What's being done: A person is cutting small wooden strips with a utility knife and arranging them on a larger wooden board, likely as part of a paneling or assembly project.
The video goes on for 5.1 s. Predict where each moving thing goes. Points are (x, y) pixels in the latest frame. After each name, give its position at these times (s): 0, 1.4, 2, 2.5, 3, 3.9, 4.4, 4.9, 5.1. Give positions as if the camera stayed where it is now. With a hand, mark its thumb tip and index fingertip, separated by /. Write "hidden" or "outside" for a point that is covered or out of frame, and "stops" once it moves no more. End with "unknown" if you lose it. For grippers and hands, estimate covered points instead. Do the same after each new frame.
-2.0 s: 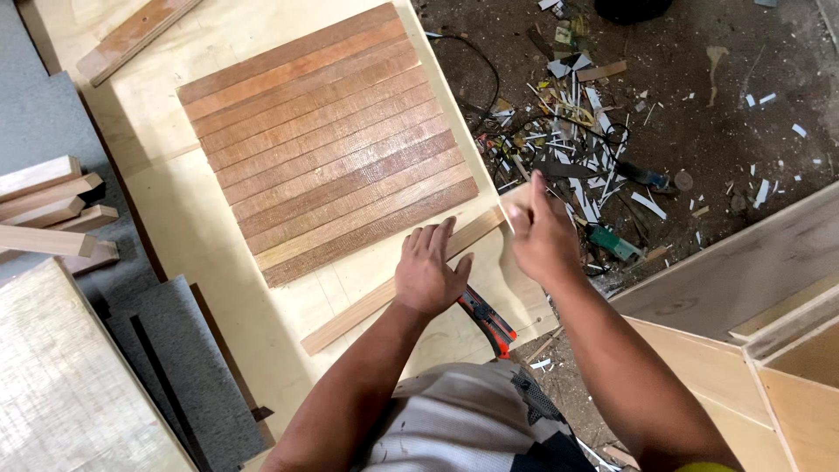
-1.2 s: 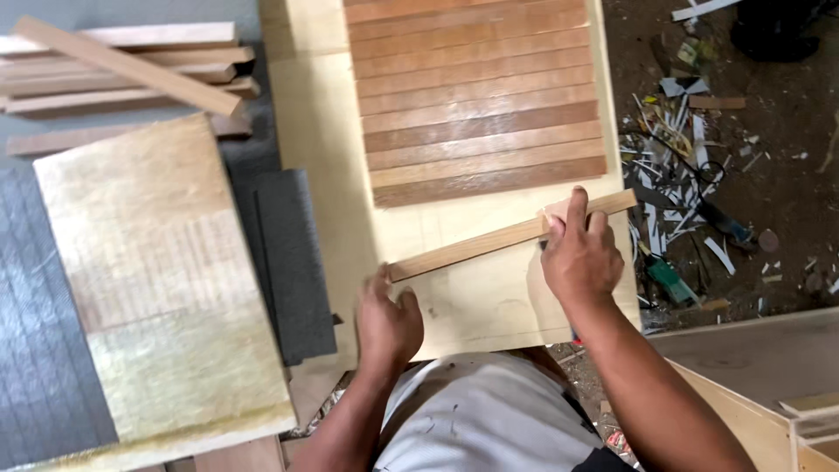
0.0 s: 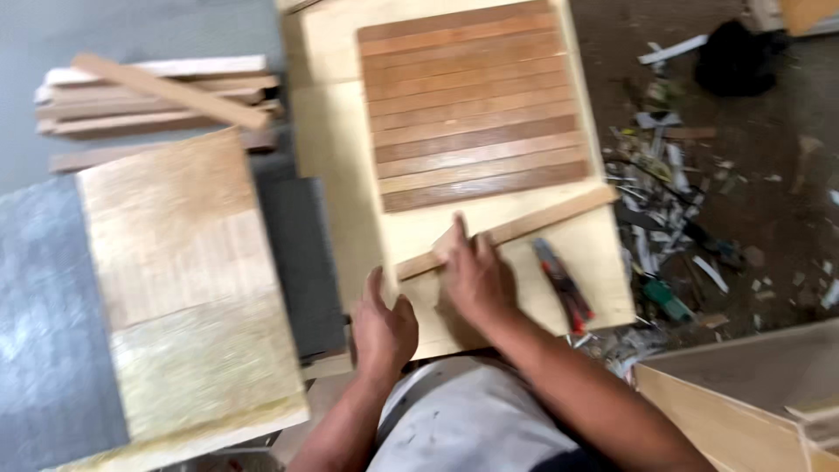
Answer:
red and black utility knife: (562, 285) (562, 285) (598, 286) (566, 296) (551, 295) (551, 298) (549, 305) (571, 264) (567, 267)
square wooden batten: (505, 232) (386, 296) (440, 335) (454, 331) (453, 328) (456, 328) (455, 330) (467, 338) (466, 353)
left hand: (402, 298)/(380, 267) (409, 286)/(402, 299) (477, 331)/(466, 296) (530, 287)/(516, 270) (530, 286)/(517, 270) (529, 286)/(520, 270) (530, 284)/(519, 268) (540, 309)/(531, 282) (547, 321)/(537, 292)
right hand: (445, 261)/(452, 217) (474, 267)/(477, 218) (599, 318)/(601, 288) (575, 322)/(563, 279) (566, 323)/(549, 279) (570, 325)/(554, 282) (575, 339)/(550, 289) (584, 289)/(590, 260) (583, 295)/(565, 283)

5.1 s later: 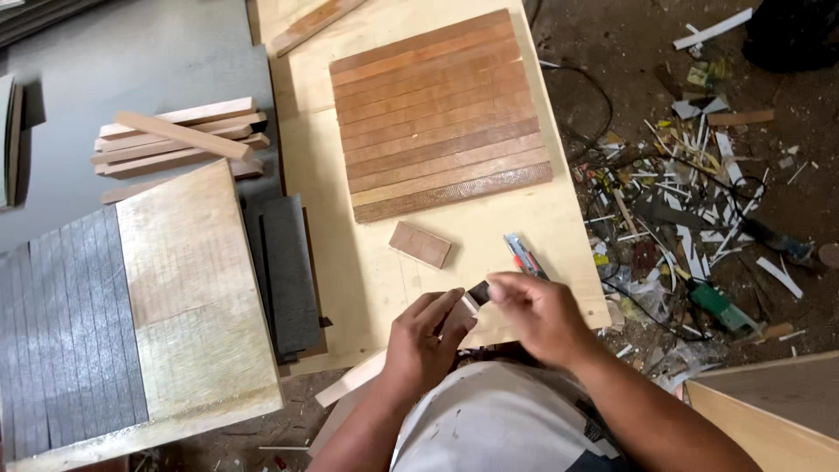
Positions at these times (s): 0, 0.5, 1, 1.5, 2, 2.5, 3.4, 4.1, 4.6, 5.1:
square wooden batten: (400, 350) (379, 312) (316, 222) (172, 131) (161, 145) stops
thin wood-grain veneer strip: (127, 315) (127, 315) (127, 315) (127, 315) (127, 315) (103, 321) (89, 332) (389, 274) (648, 224) (595, 255)
left hand: (468, 319)/(462, 292) (384, 317)/(373, 291) (145, 326)/(100, 327) (141, 464)/(128, 464) (136, 446)/(118, 465) (153, 449)/(142, 451) (138, 466)/(115, 466) (157, 456)/(146, 453) (350, 253)/(338, 243) (364, 227)/(362, 219)
right hand: (501, 293)/(495, 282) (632, 266)/(646, 243) (364, 296)/(373, 262) (216, 158)/(225, 139) (107, 196)/(128, 193) (122, 405)/(122, 395) (124, 413)/(126, 398) unknown

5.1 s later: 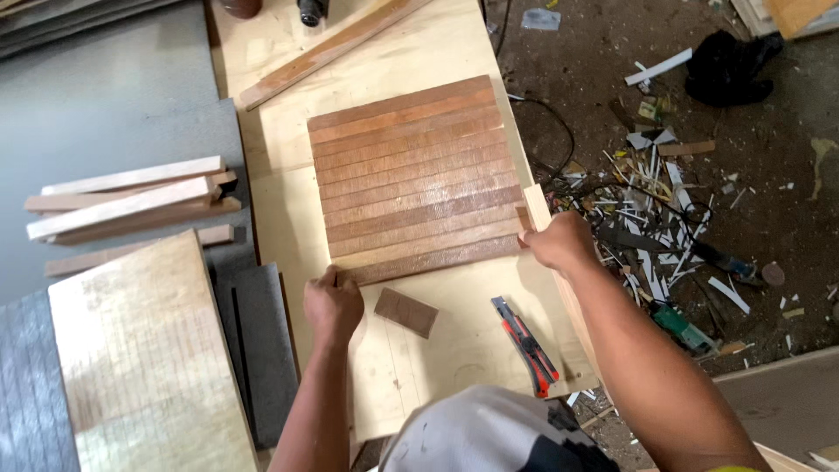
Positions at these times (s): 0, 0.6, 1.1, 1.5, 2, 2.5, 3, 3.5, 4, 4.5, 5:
square wooden batten: (430, 261) (439, 267) (441, 286) (481, 397) (469, 370) (465, 371) stops
thin wood-grain veneer strip: (577, 308) (588, 334) (605, 338) (662, 465) (626, 427) (532, 461) (493, 447) (519, 373) (500, 417) (494, 401) (464, 384)
left hand: (347, 290)/(343, 280) (346, 288)/(342, 276) (339, 314)/(334, 292) (377, 405)/(355, 367) (364, 428)/(340, 388) (428, 469)/(417, 444) (382, 461)/(366, 427) (398, 470)/(392, 440) (385, 471)/(384, 470) (379, 436)/(370, 412) (357, 417)/(352, 392)
right hand: (522, 241)/(542, 241) (529, 250)/(544, 246) (538, 270)/(548, 263) (588, 384)/(597, 381) (565, 358)/(585, 348) (458, 471)/(458, 437) (455, 454)/(435, 437) (577, 329)/(586, 316) (557, 412)/(582, 383) (506, 413)/(488, 379) (465, 397)/(449, 377)

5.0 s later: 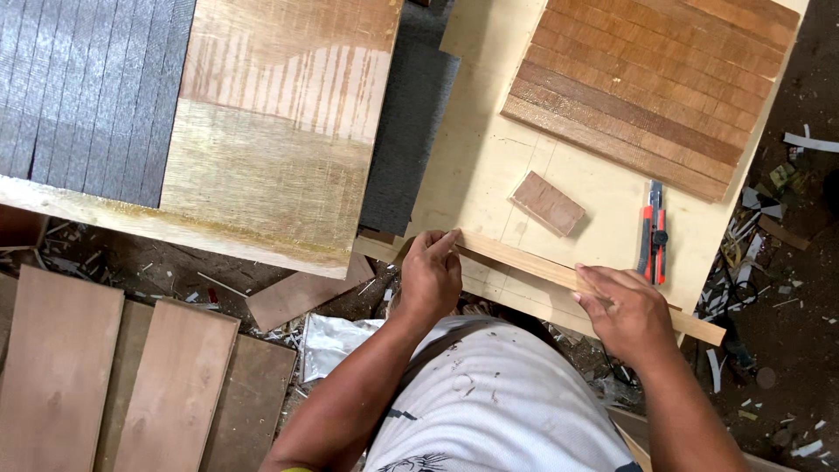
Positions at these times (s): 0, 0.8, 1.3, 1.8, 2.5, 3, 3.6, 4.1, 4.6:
left hand: (450, 254)/(456, 230) (450, 252)/(455, 233) (456, 251)/(456, 224) (453, 247)/(455, 244) (455, 248)/(461, 238) (492, 262)/(502, 244) (507, 265)/(514, 254) (504, 266)/(515, 247) (513, 278)/(527, 249)
right hand: (579, 296)/(575, 270) (577, 294)/(571, 270) (580, 292)/(573, 267) (576, 292)/(572, 268) (573, 291)/(570, 269) (572, 293)/(569, 271) (621, 304)/(610, 277) (641, 312)/(628, 295) (639, 309)/(626, 294)

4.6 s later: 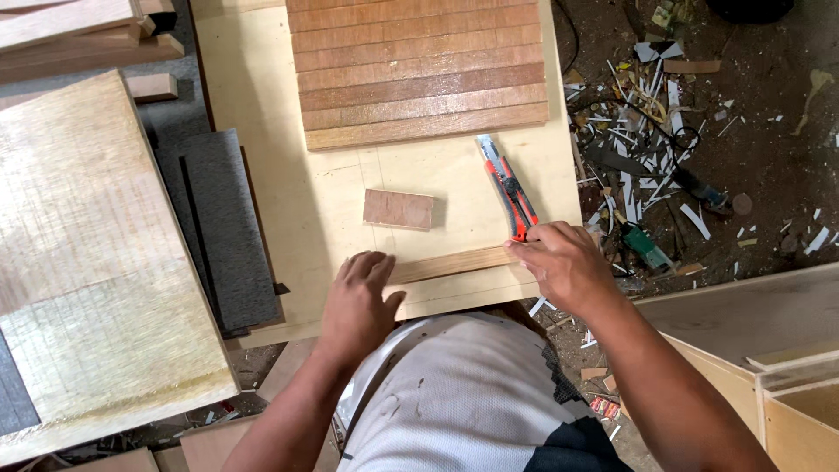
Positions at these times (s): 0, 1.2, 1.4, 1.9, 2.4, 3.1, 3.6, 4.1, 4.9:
small rectangular wooden block: (399, 210) (399, 210) (399, 210) (399, 210) (399, 210) (399, 210) (399, 210) (460, 211) (582, 260)
square wooden batten: (450, 269) (458, 261) (459, 262) (460, 261) (458, 263) (465, 260) (459, 275) (412, 310) (464, 287)
thin wood-grain veneer strip: (471, 260) (477, 255) (478, 256) (480, 256) (477, 258) (482, 256) (474, 267) (427, 301) (479, 283)
left hand: (401, 295)/(399, 263) (485, 267)/(483, 254) (485, 267)/(483, 252) (489, 265)/(493, 251) (492, 262)/(487, 248) (496, 259)/(497, 246) (466, 269)/(467, 243) (433, 315)/(431, 292) (355, 311)/(341, 290)
right hand: (527, 259)/(512, 251) (572, 248)/(560, 238) (574, 249)/(562, 239) (574, 253)/(562, 240) (577, 245)/(564, 234) (559, 270)/(546, 250) (485, 233)/(480, 210) (443, 228)/(464, 175) (571, 264)/(608, 242)

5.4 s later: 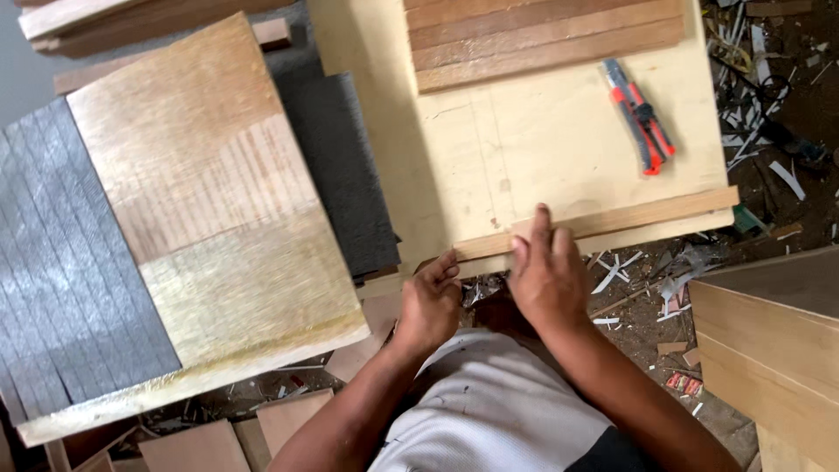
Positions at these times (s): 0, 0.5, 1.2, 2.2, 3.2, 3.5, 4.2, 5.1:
red and black utility knife: (638, 117) (638, 117) (638, 117) (638, 117) (598, 221) (565, 231) stops
small rectangular wooden block: (531, 233) (469, 243) (537, 225) (756, 115) (698, 127) stops
square wooden batten: (583, 228) (581, 233) (616, 226) (613, 228) (515, 287) stops
thin wood-grain veneer strip: (594, 223) (593, 227) (629, 219) (630, 221) (520, 256) stops
left hand: (454, 285)/(449, 254) (457, 283)/(464, 251) (499, 271)/(500, 229) (649, 227)/(640, 218) (523, 265)/(526, 302) stops
right hand: (520, 238)/(542, 204) (463, 250)/(477, 214) (533, 230)/(554, 191) (735, 136)/(765, 91) (614, 244)/(586, 206) (611, 243)/(564, 218) (615, 240)/(559, 224) (621, 235)/(560, 219)

